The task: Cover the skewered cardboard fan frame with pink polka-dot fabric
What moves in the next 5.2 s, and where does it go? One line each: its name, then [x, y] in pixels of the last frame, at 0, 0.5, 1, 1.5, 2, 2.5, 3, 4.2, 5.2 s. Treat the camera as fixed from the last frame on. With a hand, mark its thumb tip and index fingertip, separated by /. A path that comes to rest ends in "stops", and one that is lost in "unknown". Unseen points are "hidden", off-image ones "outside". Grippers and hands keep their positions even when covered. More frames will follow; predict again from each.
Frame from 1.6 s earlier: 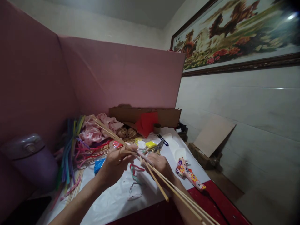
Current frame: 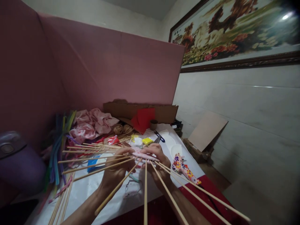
pink polka-dot fan frame with skewers: [144, 157] [142, 140] [132, 134] [120, 125] [121, 124] [128, 132] [130, 138] [114, 130] [136, 138]
left hand: [135, 158]/[134, 152] [133, 141]/[131, 136] [123, 134]/[123, 133] [109, 129]/[106, 129] [109, 125]/[110, 127] [123, 144]/[131, 133] [123, 148]/[132, 138] [110, 129]/[106, 125] [127, 142]/[127, 130]
right hand: [143, 164]/[143, 151] [147, 144]/[145, 137] [134, 136]/[132, 129] [135, 135]/[135, 130] [140, 130]/[139, 128] [138, 135]/[133, 131] [140, 138]/[133, 137] unknown

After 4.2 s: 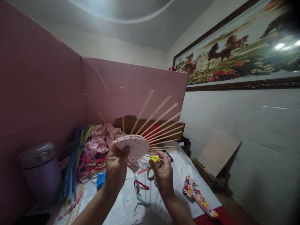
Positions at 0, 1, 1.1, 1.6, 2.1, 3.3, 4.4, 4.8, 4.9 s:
pink polka-dot fan frame with skewers: [133, 146] [150, 155] [150, 158] [152, 161] [155, 163] [149, 158] [146, 160] [139, 159] [139, 155]
left hand: [129, 145]/[126, 141] [144, 158]/[144, 147] [146, 162]/[146, 151] [148, 166]/[150, 161] [150, 170]/[153, 163] [135, 161]/[135, 153] [132, 163]/[134, 146] [144, 165]/[149, 160] [142, 158]/[148, 157]

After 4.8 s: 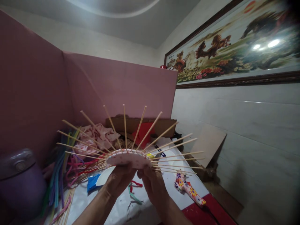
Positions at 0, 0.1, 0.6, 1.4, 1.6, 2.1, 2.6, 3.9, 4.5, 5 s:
pink polka-dot fan frame with skewers: [129, 159] [129, 155] [132, 154] [133, 158] [134, 157] [131, 140] [126, 142] [166, 145] [159, 143] [149, 145]
floral-patterned hot glue gun: [188, 189] [188, 189] [188, 189] [188, 189] [188, 189] [188, 189] [183, 181] [197, 169] [208, 174] [196, 168]
left hand: [134, 164]/[139, 159] [132, 158]/[139, 156] [130, 154]/[136, 153] [131, 156]/[142, 159] [132, 155]/[142, 159] [128, 139]/[134, 137] [128, 142]/[131, 139] [168, 144]/[170, 149] [160, 142]/[163, 142] [151, 144]/[153, 144]
right hand: [145, 165]/[143, 169] [143, 167]/[142, 166] [139, 171]/[137, 163] [137, 178]/[138, 157] [137, 177]/[137, 159] [177, 177]/[175, 175] [187, 188]/[187, 180] [197, 178]/[195, 169] [201, 183]/[205, 196] [183, 178]/[178, 178]

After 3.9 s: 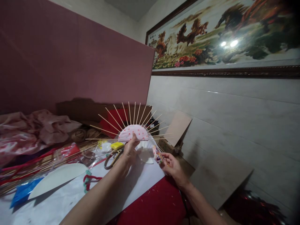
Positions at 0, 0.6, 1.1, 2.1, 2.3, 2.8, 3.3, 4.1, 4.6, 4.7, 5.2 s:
pink polka-dot fan frame with skewers: [133, 134] [123, 133] [104, 138] [91, 129] [91, 128] [90, 129] [89, 130] [93, 130] stops
floral-patterned hot glue gun: [159, 157] [164, 167] hidden hidden hidden hidden hidden hidden hidden hidden hidden
left hand: [135, 133]/[138, 138] [124, 132]/[128, 132] [107, 136]/[111, 135] [94, 129]/[98, 129] [93, 129]/[97, 129] [90, 130]/[94, 126] [87, 131]/[94, 123] [88, 131]/[96, 121] [90, 131]/[97, 123] [91, 132]/[96, 127] [91, 132]/[87, 124]
right hand: [160, 164]/[160, 155] [160, 172]/[162, 183] [131, 180]/[128, 178] [131, 170]/[139, 183] [133, 168]/[143, 186] [131, 170]/[144, 184] [130, 174]/[138, 184] [129, 180]/[129, 183] [124, 180]/[129, 196] [124, 181]/[123, 187] [121, 189]/[121, 188]

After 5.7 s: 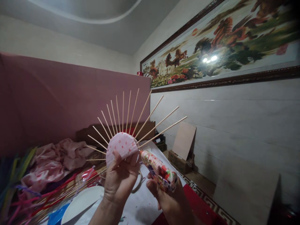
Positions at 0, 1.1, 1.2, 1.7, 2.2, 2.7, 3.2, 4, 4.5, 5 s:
pink polka-dot fan frame with skewers: [122, 149] [123, 152] [123, 152] [124, 153] [124, 153] [123, 153] [123, 154] [124, 165] [123, 172] [123, 177]
floral-patterned hot glue gun: [159, 171] [156, 163] [156, 163] [157, 163] [158, 162] [158, 163] [159, 163] [186, 183] [192, 188] [176, 193]
left hand: [119, 152]/[121, 143] [125, 153]/[128, 143] [125, 153]/[129, 144] [125, 153]/[129, 145] [125, 153]/[129, 145] [125, 154]/[128, 145] [125, 153]/[129, 145] [130, 162]/[132, 165] [129, 172]/[131, 169] [162, 199]/[160, 194]
right hand: [146, 183]/[145, 183] [142, 173]/[148, 179] [141, 172]/[147, 177] [143, 171]/[146, 177] [145, 169]/[145, 175] [145, 170]/[146, 176] [148, 169]/[145, 172] [175, 187]/[169, 182] [182, 195]/[175, 195] [168, 207]/[166, 194]

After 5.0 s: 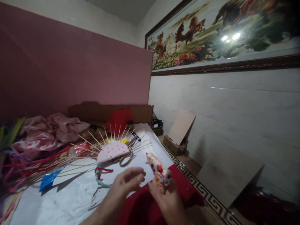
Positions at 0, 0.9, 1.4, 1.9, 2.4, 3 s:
floral-patterned hot glue gun: [159, 171] [126, 177] [132, 177] stops
left hand: [144, 176]/[144, 171] [121, 199]/[128, 187] [6, 205]/[21, 203] [9, 195]/[20, 193] [30, 179]/[36, 182] [39, 178]/[35, 176]
right hand: [149, 182]/[150, 171] [120, 199]/[134, 167] [122, 193]/[128, 187] [124, 189]/[130, 185] stops

